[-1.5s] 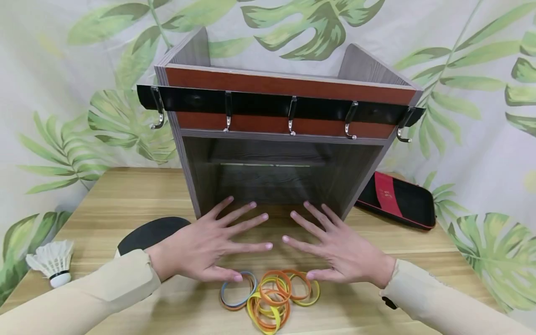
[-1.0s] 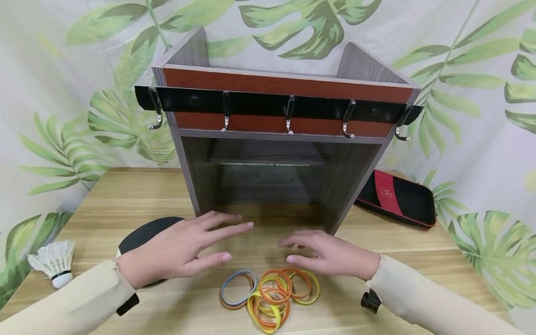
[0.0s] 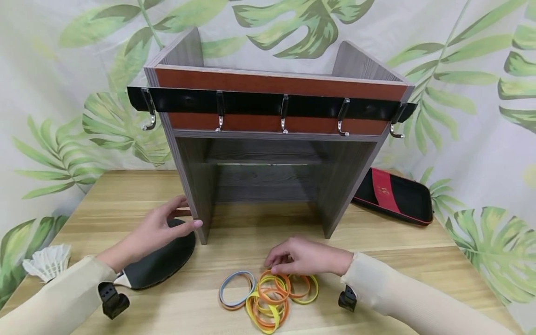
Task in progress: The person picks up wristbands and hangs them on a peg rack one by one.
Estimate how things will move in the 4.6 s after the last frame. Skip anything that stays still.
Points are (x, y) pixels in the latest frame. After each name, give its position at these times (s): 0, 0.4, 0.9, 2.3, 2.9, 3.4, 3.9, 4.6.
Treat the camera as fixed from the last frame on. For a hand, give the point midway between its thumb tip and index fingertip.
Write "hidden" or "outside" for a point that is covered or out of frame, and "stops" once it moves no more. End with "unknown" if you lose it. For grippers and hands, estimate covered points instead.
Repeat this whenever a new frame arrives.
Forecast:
orange wristband: (273, 289) (275, 284) (256, 273) (157, 142) (156, 147) stops
right hand: (259, 268) (261, 267) (256, 256) (177, 162) (175, 175) (205, 229) (249, 285) (259, 303)

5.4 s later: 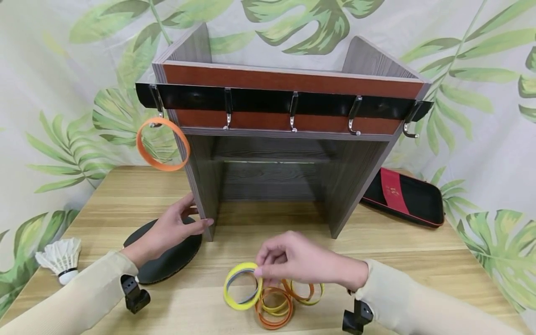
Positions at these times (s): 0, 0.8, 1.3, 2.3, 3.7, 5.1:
yellow wristband: (243, 286) (223, 163) (225, 144) stops
orange wristband: (299, 288) (299, 288) (299, 288) (299, 288) (299, 283) (282, 230)
right hand: (249, 273) (241, 172) (240, 160) (243, 168) (281, 268) (283, 221)

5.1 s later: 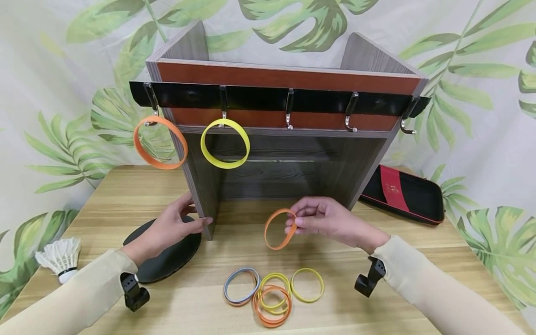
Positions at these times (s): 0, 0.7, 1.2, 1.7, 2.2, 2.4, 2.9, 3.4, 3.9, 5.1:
orange wristband: (281, 229) (288, 167) (289, 141) (286, 145) stops
right hand: (282, 219) (297, 169) (298, 149) (293, 156) (291, 163) (285, 175) (263, 252) (268, 289) (269, 292) (273, 288)

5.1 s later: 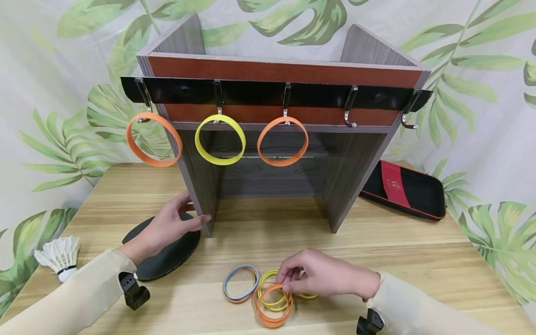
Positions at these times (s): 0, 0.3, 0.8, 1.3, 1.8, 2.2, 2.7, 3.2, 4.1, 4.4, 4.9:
orange wristband: (273, 304) (274, 296) (291, 234) (327, 168) (346, 136) (340, 141) stops
orange wristband: hidden (269, 305) (269, 305) (269, 305) (269, 305) (269, 305) (269, 305) (269, 305) (269, 303) (269, 306) (278, 296)
right hand: (272, 286) (276, 277) (295, 223) (335, 168) (349, 149) (339, 156) (307, 191) (270, 258) (261, 286) (262, 287) (277, 277)

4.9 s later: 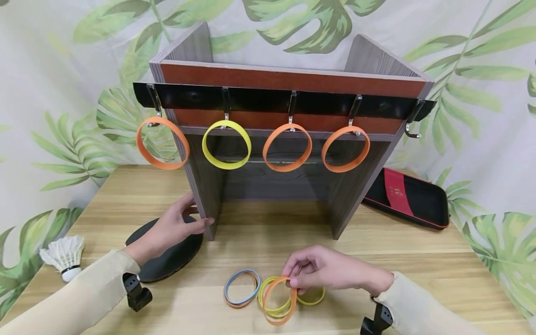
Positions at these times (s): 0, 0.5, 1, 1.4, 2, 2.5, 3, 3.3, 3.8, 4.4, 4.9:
orange wristband: (280, 301) (312, 258) (362, 212) (406, 156) (400, 147) stops
right hand: (279, 281) (316, 243) (370, 202) (411, 159) (404, 156) (395, 164) (368, 184) (327, 218) (296, 259) (303, 275) (304, 270)

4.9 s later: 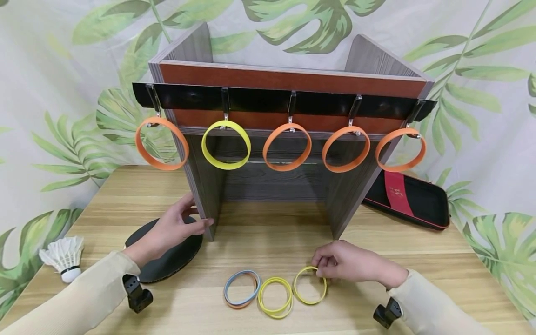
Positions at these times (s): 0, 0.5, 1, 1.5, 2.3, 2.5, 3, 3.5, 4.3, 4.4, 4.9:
yellow wristband: (310, 285) (281, 265) (223, 245) (165, 215) (147, 142) (152, 143) (154, 145) (160, 144) stops
right hand: (304, 271) (283, 255) (231, 236) (183, 216) (163, 165) (164, 165) (166, 173) (173, 209) (238, 264) (239, 267) (238, 273)

